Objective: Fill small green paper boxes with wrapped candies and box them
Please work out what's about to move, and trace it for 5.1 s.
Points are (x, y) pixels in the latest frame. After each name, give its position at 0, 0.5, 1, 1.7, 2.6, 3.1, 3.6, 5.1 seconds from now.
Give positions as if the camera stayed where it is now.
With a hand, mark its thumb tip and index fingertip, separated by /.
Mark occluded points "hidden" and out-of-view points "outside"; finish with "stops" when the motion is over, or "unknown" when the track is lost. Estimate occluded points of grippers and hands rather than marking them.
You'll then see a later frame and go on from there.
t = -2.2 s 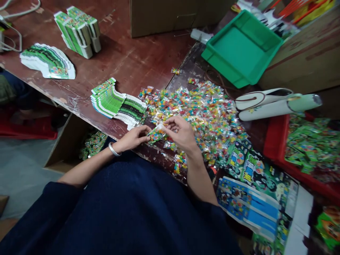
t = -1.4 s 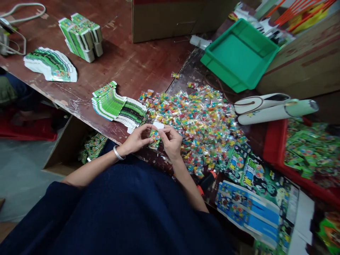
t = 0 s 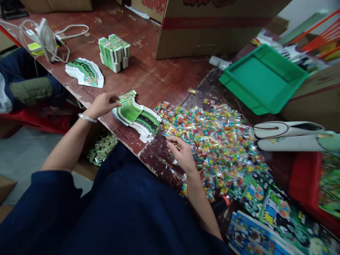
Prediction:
small green paper box: (127, 96) (129, 92) (163, 144) (161, 144) (160, 155) (160, 153) (158, 153) (163, 147)
left hand: (122, 109)/(119, 106) (126, 95)/(122, 93) (163, 155)/(163, 140) (165, 146)/(163, 146) (164, 152)/(160, 140) (163, 152)/(165, 139) (160, 150)/(157, 143) (166, 149)/(163, 139)
right hand: (168, 143)/(166, 140) (175, 141)/(173, 138) (171, 139)/(170, 143) (169, 145)/(172, 142) (168, 143)/(171, 143) (168, 141)/(169, 146) (170, 136)/(169, 134) (167, 141)/(168, 142)

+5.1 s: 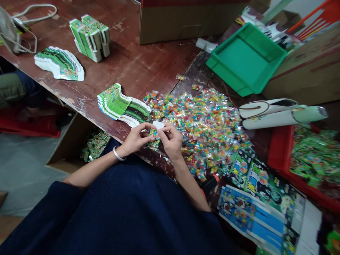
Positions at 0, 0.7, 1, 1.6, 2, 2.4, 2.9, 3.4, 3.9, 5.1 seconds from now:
small green paper box: hidden hidden hidden hidden (108, 92) (112, 87) (151, 124) (157, 133) (157, 129) (154, 143)
left hand: (158, 138)/(154, 129) (155, 140)/(155, 126) (154, 139)/(155, 126) (152, 138)/(153, 131) (112, 119)/(113, 116) (113, 94)/(104, 92) (147, 131)/(143, 127) (155, 140)/(160, 136) (157, 133)/(154, 121) (155, 142)/(157, 128)
right hand: (158, 131)/(159, 131) (156, 129)/(159, 132) (156, 128)/(158, 131) (156, 131)/(154, 135) (164, 132)/(161, 130) (159, 135)/(156, 133) (157, 122)/(159, 124) (158, 134)/(158, 132) (159, 129)/(160, 129) (159, 129)/(162, 134)

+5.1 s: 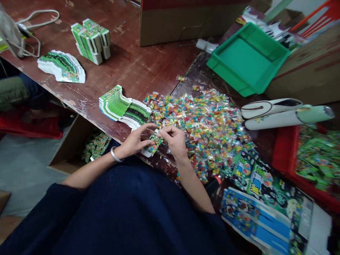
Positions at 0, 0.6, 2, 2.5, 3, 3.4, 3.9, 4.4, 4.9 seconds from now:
small green paper box: (154, 145) (151, 141) (158, 134) (159, 138) (159, 137) (127, 143) hidden hidden hidden
small green paper box: hidden hidden hidden hidden hidden hidden (115, 92) (114, 88) (155, 128)
left hand: (156, 143)/(157, 129) (151, 138)/(144, 131) (160, 140)/(158, 126) (162, 140)/(155, 126) (157, 141)/(159, 123) (128, 145)/(135, 141) (115, 96)/(107, 96) (113, 92)/(106, 89) (156, 139)/(152, 129)
right hand: (159, 130)/(162, 135) (179, 124)/(181, 122) (164, 131)/(164, 127) (163, 130)/(167, 129) (160, 128)/(164, 131) (170, 131)/(167, 127) (164, 132)/(162, 131) (160, 131)/(158, 130) (161, 123)/(163, 128)

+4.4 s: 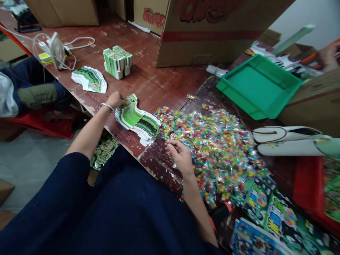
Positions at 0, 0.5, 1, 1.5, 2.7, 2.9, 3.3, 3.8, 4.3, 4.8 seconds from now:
small green paper box: (129, 100) (164, 140) (163, 148) (166, 142) (161, 154) (159, 156) (158, 156) (162, 147) (166, 147) (166, 149)
wrapped colorful candy: hidden hidden hidden hidden hidden hidden hidden (190, 140) (179, 146) hidden
left hand: (128, 103)/(122, 99) (163, 150)/(160, 141) (164, 154)/(169, 151) (167, 147)/(165, 134) (164, 153)/(165, 140) (163, 154)/(164, 144) (159, 151)/(151, 144) (160, 153)/(161, 149) (166, 155)/(163, 147) (168, 154)/(167, 142)
right hand: (168, 144)/(166, 143) (170, 136)/(171, 141) (167, 148)/(168, 148) (169, 143)/(173, 139) (168, 143)/(169, 147) (164, 148)/(164, 149) (183, 145)/(184, 140) (192, 139)/(192, 138) (174, 139)/(173, 141) (171, 143)/(170, 143)

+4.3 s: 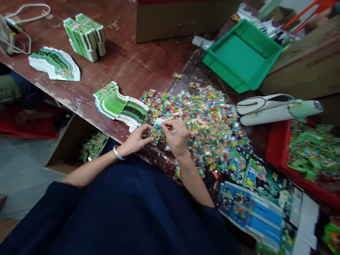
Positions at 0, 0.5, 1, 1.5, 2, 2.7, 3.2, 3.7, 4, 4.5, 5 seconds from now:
small green paper box: (156, 132) (156, 134) (155, 134) (150, 137) hidden hidden hidden hidden hidden hidden hidden
small green paper box: hidden hidden hidden hidden (108, 90) (145, 125) (152, 131) (154, 128) (153, 130) (152, 136) (152, 138)
left hand: (156, 140)/(154, 133) (158, 139)/(156, 127) (156, 138)/(154, 123) (150, 139)/(151, 129) (107, 98)/(103, 96) (142, 121)/(137, 119) (155, 133)/(159, 129) (155, 127)/(152, 130) (156, 134)/(148, 115) (152, 134)/(154, 127) (155, 133)/(150, 123)
right hand: (163, 123)/(162, 125) (160, 128)/(160, 128) (157, 125)/(160, 127) (157, 129)/(155, 134) (157, 130)/(155, 128) (154, 121)/(156, 121) (156, 133)/(153, 126) (155, 129)/(159, 133) (157, 125)/(160, 119) (157, 127)/(156, 130) (158, 124)/(160, 127)

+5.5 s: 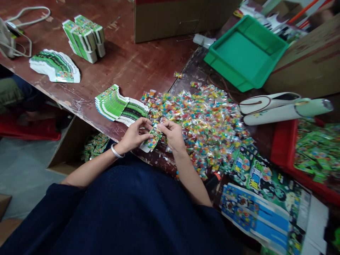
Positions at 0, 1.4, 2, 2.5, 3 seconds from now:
small green paper box: (152, 139) (156, 129) (155, 130) (158, 128) (157, 136)
wrapped colorful candy: hidden (180, 125) (167, 128) hidden hidden
left hand: (156, 137)/(151, 125) (151, 137)/(151, 131) (148, 138)/(153, 130) (156, 134)/(157, 129) (160, 138)/(156, 128)
right hand: (156, 124)/(159, 128) (181, 118)/(182, 122) (173, 123)/(171, 127) (169, 124)/(163, 119) (161, 130)/(161, 129)

